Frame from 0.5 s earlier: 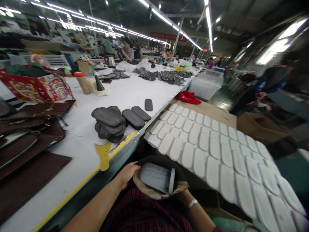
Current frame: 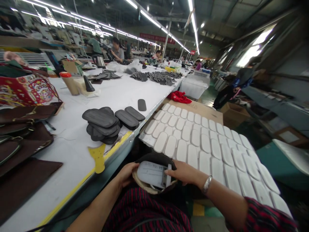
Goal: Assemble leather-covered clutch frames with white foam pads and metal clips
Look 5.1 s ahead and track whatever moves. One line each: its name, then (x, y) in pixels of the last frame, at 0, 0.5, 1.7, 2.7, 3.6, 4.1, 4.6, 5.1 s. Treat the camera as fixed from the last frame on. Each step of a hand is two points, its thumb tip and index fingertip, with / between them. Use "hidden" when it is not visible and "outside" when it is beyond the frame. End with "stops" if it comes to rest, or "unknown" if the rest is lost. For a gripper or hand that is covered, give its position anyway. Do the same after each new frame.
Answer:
translucent oval frame with metal hinge: (154, 175) (160, 177) (159, 174) (162, 176) (163, 178) (163, 177) (160, 175) (160, 175)
brown leather clutch cover: (155, 189) (160, 167) (161, 187) (160, 187) (161, 191) (161, 190) (160, 187) (160, 186)
left hand: (141, 165)/(141, 166) (147, 167)/(151, 161) (177, 196)/(180, 182) (145, 160)/(142, 165) (139, 167)/(137, 175) (141, 164)/(139, 174) (138, 166)/(135, 173) (139, 167)/(134, 174)
right hand: (168, 172)/(169, 167) (178, 175)/(175, 167) unknown

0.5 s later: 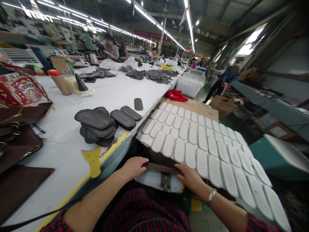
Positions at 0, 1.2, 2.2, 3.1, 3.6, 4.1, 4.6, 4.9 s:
brown leather clutch cover: (158, 168) (160, 189) (159, 189) (160, 193) (160, 192) (159, 189) stops
left hand: (145, 169)/(149, 162) (176, 197)/(179, 183) (143, 161)/(140, 168) (137, 169)/(135, 178) (139, 166)/(137, 177) (136, 169)/(133, 176) (137, 169)/(132, 177) (137, 171)/(134, 179)

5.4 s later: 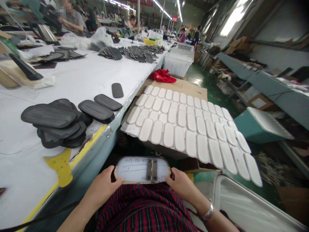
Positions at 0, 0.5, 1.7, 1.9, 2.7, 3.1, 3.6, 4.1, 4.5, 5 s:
white oval foam pad: (146, 130) (146, 130) (146, 130) (146, 130) (146, 130) (146, 130) (146, 130) (146, 128) (136, 120) (132, 155)
translucent oval frame with metal hinge: (143, 170) (143, 172) (145, 171) (145, 171) (145, 171) (145, 172) (144, 168) (144, 165) (144, 162) (144, 162)
left hand: (121, 175)/(116, 172) (115, 169)/(114, 176) (118, 166)/(114, 175) (117, 166)/(110, 177) (123, 158)/(122, 162) (121, 160)/(119, 166) (140, 135)/(137, 131) (146, 130)/(144, 129) (138, 124)/(138, 122) (150, 179)/(152, 161)
right hand: (168, 176)/(171, 179) (169, 170)/(171, 179) (164, 174)/(169, 186) (167, 171)/(171, 179) (167, 163)/(170, 170) (167, 162)/(169, 172) (161, 147)/(159, 143) (152, 143)/(153, 138) (146, 141)/(152, 125) (145, 189)/(150, 153)

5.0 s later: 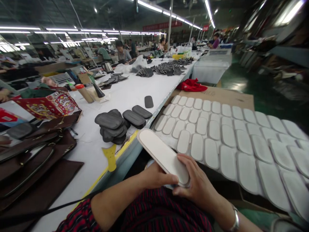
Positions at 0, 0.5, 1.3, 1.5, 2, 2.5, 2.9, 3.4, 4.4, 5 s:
white oval foam pad: (163, 157) (180, 184) (174, 177) (176, 177) (175, 177) (172, 177) stops
brown leather clutch cover: hidden (147, 170) (169, 187) (171, 187) (171, 187) (169, 187) (168, 186) (172, 186) stops
left hand: (179, 180)/(180, 167) (159, 187)/(157, 196) (149, 169)/(148, 164) (145, 167)/(146, 170) (146, 165)/(146, 168) (154, 173)/(152, 165) (152, 173)/(149, 165) (179, 210)/(180, 179) (178, 195)/(189, 182) (182, 210)/(187, 183)
right hand: (173, 190)/(178, 159) (196, 204)/(194, 173) (189, 193)/(184, 168) (192, 192)/(187, 166) (190, 190)/(186, 166) (187, 190)/(182, 168) (186, 189)/(181, 167) (188, 186)/(186, 161) (196, 176)/(199, 179) (200, 184)/(200, 189)

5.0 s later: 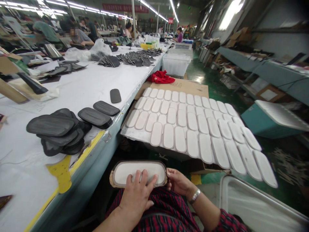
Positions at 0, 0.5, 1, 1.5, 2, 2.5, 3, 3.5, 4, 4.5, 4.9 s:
white oval foam pad: (140, 173) (138, 177) (138, 172) (142, 175) (144, 179) (139, 179) (140, 179) (142, 178) (140, 176) (141, 175) (138, 174)
brown leather clutch cover: (139, 187) (136, 191) (137, 185) (142, 187) (144, 191) (138, 191) (138, 192) (141, 190) (144, 193) (146, 192) (136, 190)
left hand: (152, 205)/(156, 176) (108, 179)/(112, 170) (115, 169)/(110, 172) (141, 166)/(144, 151) (143, 174)/(151, 161) (126, 170)/(134, 163) (122, 170)/(128, 168) (127, 171)/(136, 167) (146, 208)/(147, 185) (147, 188)/(149, 188) (119, 186)/(105, 161)
right hand: (167, 174)/(169, 177) (162, 173)/(167, 178) (160, 169)/(166, 174) (162, 167)/(160, 156) (156, 174)/(154, 165) (137, 162)/(136, 164) (124, 164)/(120, 164) (145, 163)/(143, 167) (160, 195)/(154, 185) (158, 186)/(156, 189) (151, 192)/(149, 160)

